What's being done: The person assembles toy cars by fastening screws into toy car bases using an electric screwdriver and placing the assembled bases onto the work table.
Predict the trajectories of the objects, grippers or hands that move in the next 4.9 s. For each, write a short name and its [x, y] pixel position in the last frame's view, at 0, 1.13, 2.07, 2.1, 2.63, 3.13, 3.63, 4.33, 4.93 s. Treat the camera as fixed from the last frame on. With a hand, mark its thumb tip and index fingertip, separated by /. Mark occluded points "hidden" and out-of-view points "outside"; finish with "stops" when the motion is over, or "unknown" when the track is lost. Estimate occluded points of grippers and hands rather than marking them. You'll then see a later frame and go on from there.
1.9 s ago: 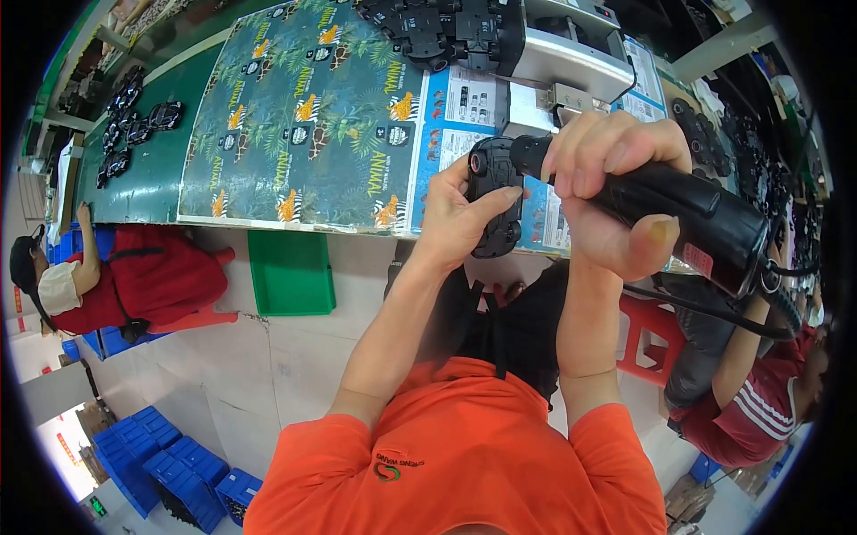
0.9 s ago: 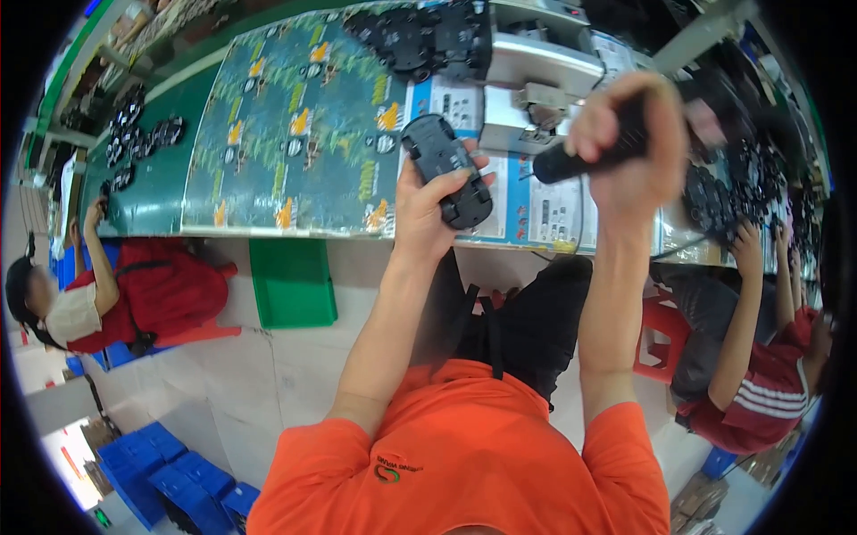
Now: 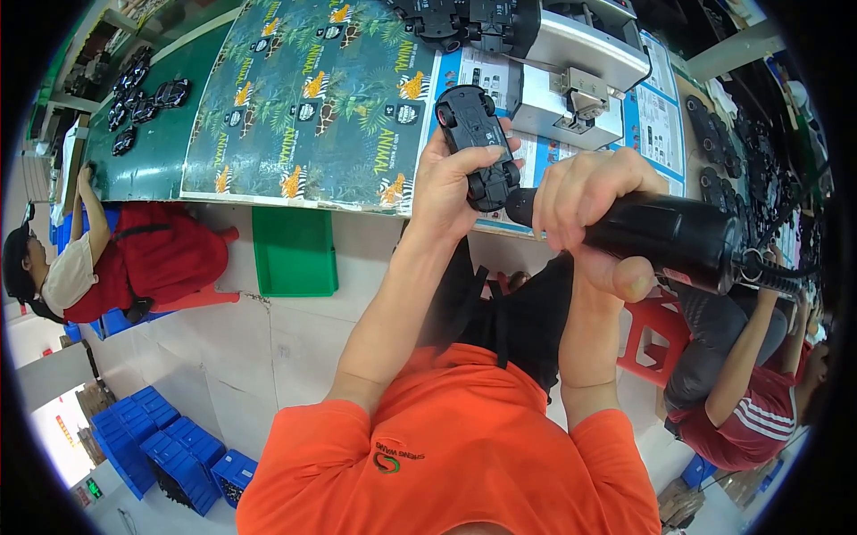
black electric screwdriver: [629, 230] [690, 287] [732, 345] [739, 347] [697, 100] [724, 91] [714, 92] [704, 156] [684, 171]
black toy car: hidden hidden [705, 219] [694, 214] [486, 181] [498, 184] [499, 185] stops
left hand: [499, 152]/[486, 111] [503, 200]/[529, 170] [709, 217]/[705, 173] [701, 217]/[698, 167] [499, 165]/[496, 143] [519, 173]/[512, 147] [517, 174]/[511, 150] [525, 176]/[514, 144] [528, 180]/[516, 149]
right hand: [642, 334]/[591, 209] [669, 334]/[645, 271] [692, 367]/[696, 315] [710, 368]/[702, 318] [657, 54]/[652, 52] [715, 31]/[697, 35] [699, 12]/[683, 31] [781, 175]/[707, 102] [746, 255]/[672, 123]

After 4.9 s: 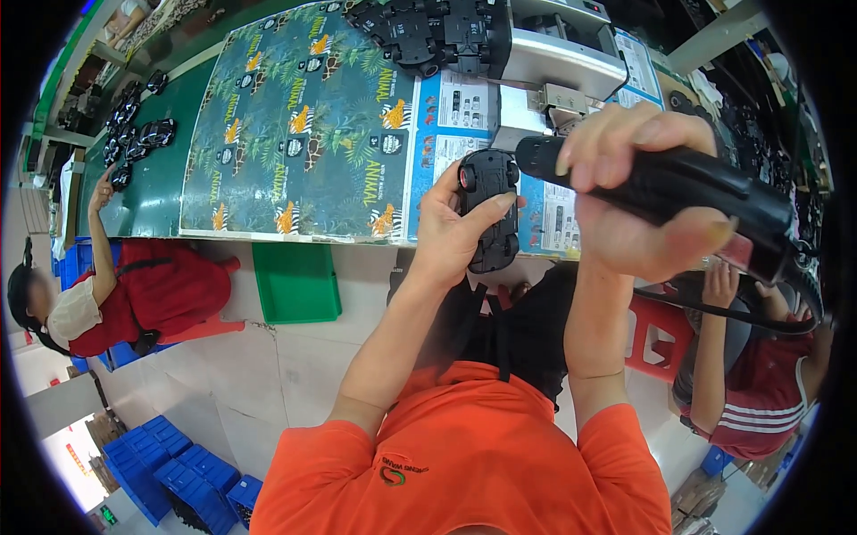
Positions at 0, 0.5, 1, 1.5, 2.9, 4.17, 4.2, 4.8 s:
black electric screwdriver: [656, 187] [645, 188] [645, 219] [661, 83] [607, 262] [744, 330] stops
black toy car: [489, 210] [487, 211] [489, 214] [455, 187] [459, 180] hidden hidden hidden
left hand: [512, 200]/[499, 169] [511, 203]/[499, 169] [510, 204]/[500, 170] [471, 187]/[453, 140] [480, 176]/[468, 144] [556, 198]/[560, 182] [556, 197]/[561, 181] [536, 207]/[541, 194]
right hand: [726, 266]/[643, 139] [719, 255]/[625, 146] [692, 283]/[616, 173] [628, 30]/[607, 43] [610, 380]/[571, 257] [750, 394]/[745, 308] [748, 395]/[744, 309] [740, 371]/[722, 291]

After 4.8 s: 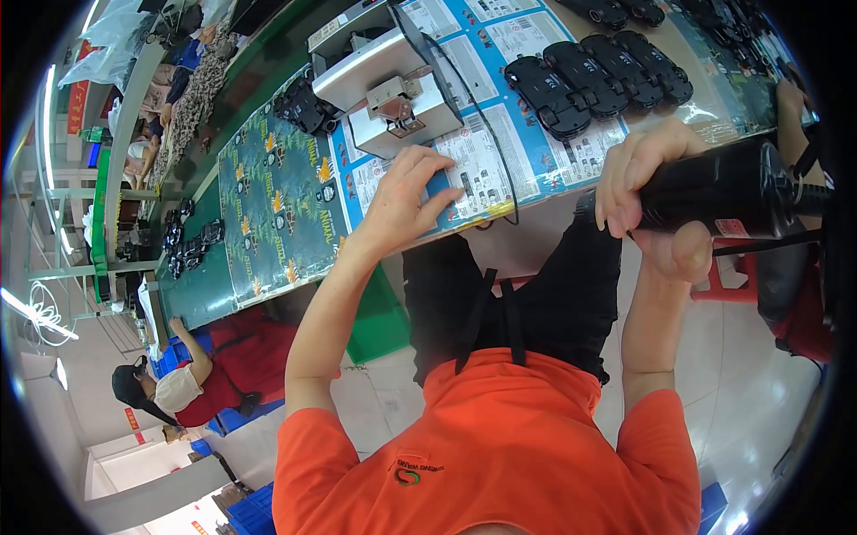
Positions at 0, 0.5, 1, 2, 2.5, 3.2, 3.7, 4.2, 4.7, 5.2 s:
black electric screwdriver: [690, 197] [668, 191] [668, 189] [689, 192] [714, 195] [458, 124] [401, 144] [446, 132] [353, 40] [342, 81]
black toy car: [546, 96] [546, 96] [546, 96] [546, 96] [554, 101] [406, 200] [373, 191] [408, 201] [398, 210] [383, 215]
left hand: [451, 185]/[447, 171] [445, 179]/[439, 174] [420, 193]/[413, 187] [346, 39]/[342, 33] [563, 92]/[503, 42] [415, 187]/[382, 156] [394, 187]/[347, 163] [423, 190]/[394, 155] [375, 192]/[386, 168] [379, 207]/[375, 174]
right hand: [700, 273]/[632, 161] [671, 276]/[611, 168] [682, 262]/[615, 167] [710, 251]/[646, 173] [737, 251]/[673, 169] [405, 157]/[424, 99] [360, 202]/[375, 130] [400, 182]/[408, 142] [324, 24]/[326, 18] [311, 77]/[323, 78]

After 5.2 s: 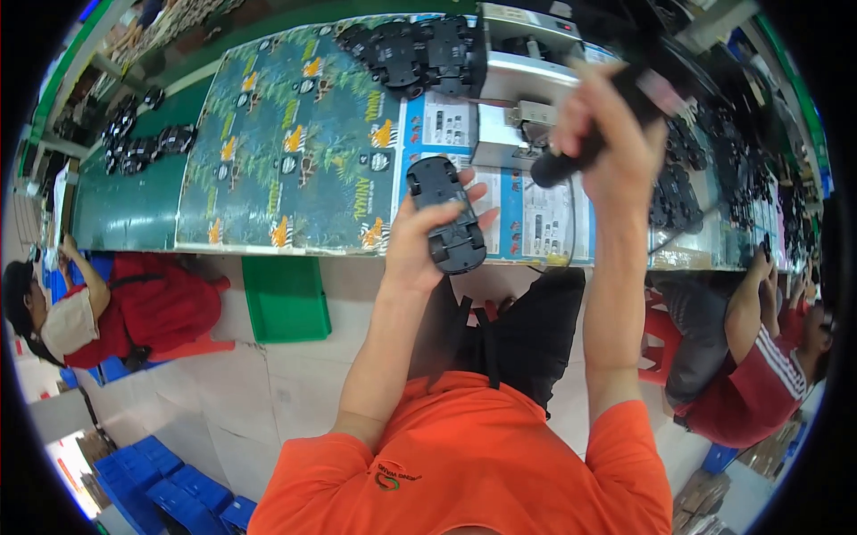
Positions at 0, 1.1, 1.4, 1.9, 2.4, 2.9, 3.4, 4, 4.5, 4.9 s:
black electric screwdriver: [616, 114] [592, 263] [650, 195] [653, 110] [646, 144] [618, 178] [614, 207] [691, 248] [723, 307] [742, 345]
black toy car: [446, 214] [454, 213] [458, 214] [465, 214] [473, 222] [473, 227] [472, 226] [280, 188] hidden hidden
left hand: [459, 207]/[452, 167] [476, 209]/[467, 169] [479, 211]/[471, 167] [480, 209]/[478, 176] [488, 217]/[485, 174] [493, 223]/[493, 187] [493, 225]/[494, 185] [310, 228]/[321, 152] [606, 233]/[615, 210] [653, 201]/[634, 155]
right hand: [594, 79]/[581, 82] [542, 317]/[558, 266] [708, 205]/[671, 152] [650, 67]/[628, 58] [656, 99]/[624, 95] [602, 151]/[590, 146] [587, 195]/[580, 174] [727, 256]/[706, 220] [737, 320]/[730, 284] [727, 354]/[735, 320]

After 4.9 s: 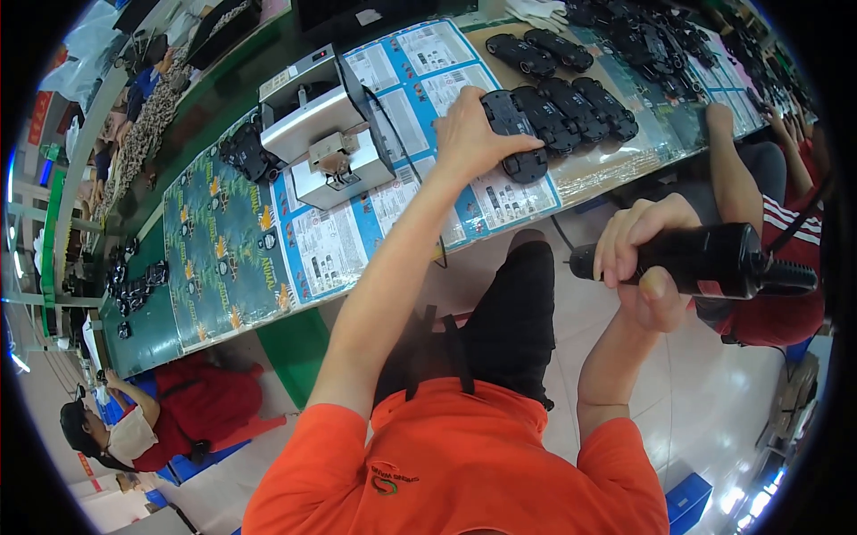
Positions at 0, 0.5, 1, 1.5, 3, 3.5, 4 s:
black electric screwdriver: [669, 261] [466, 167] [250, 138] [293, 201] [284, 141] [311, 250] [308, 268]
black toy car: [514, 135] [335, 259] [308, 265] [310, 269] [268, 266] [257, 272] [244, 274]
left hand: [530, 140]/[487, 107] [322, 236]/[334, 211] [322, 243]/[326, 224] [344, 242]/[346, 228] [326, 252]/[308, 218] [329, 248]/[312, 216] [330, 246]/[316, 213]
right hand: [639, 288]/[646, 228] [547, 161]/[478, 102] [227, 148]/[241, 136] [288, 171]/[277, 173] [261, 135]/[269, 136] [305, 245]/[304, 230] [293, 326]/[307, 283]

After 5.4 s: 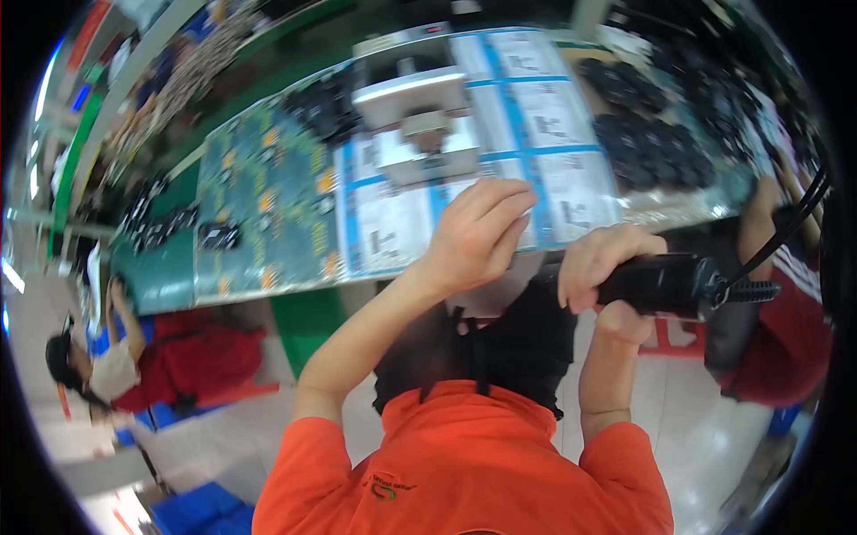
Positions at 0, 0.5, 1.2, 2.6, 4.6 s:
black electric screwdriver: [643, 284] [672, 218] [599, 180] [532, 174] [532, 174]
black toy car: [218, 237] [231, 227] [318, 226] [338, 241] [343, 243]
left hand: [523, 222]/[530, 198] [233, 217]/[215, 208] [378, 238]/[363, 192] [339, 211]/[404, 200] [339, 209]/[402, 199]
right hand: [600, 328]/[596, 272] [628, 210]/[636, 191] [572, 160]/[576, 158] [432, 297]/[423, 279] [430, 287]/[420, 261]

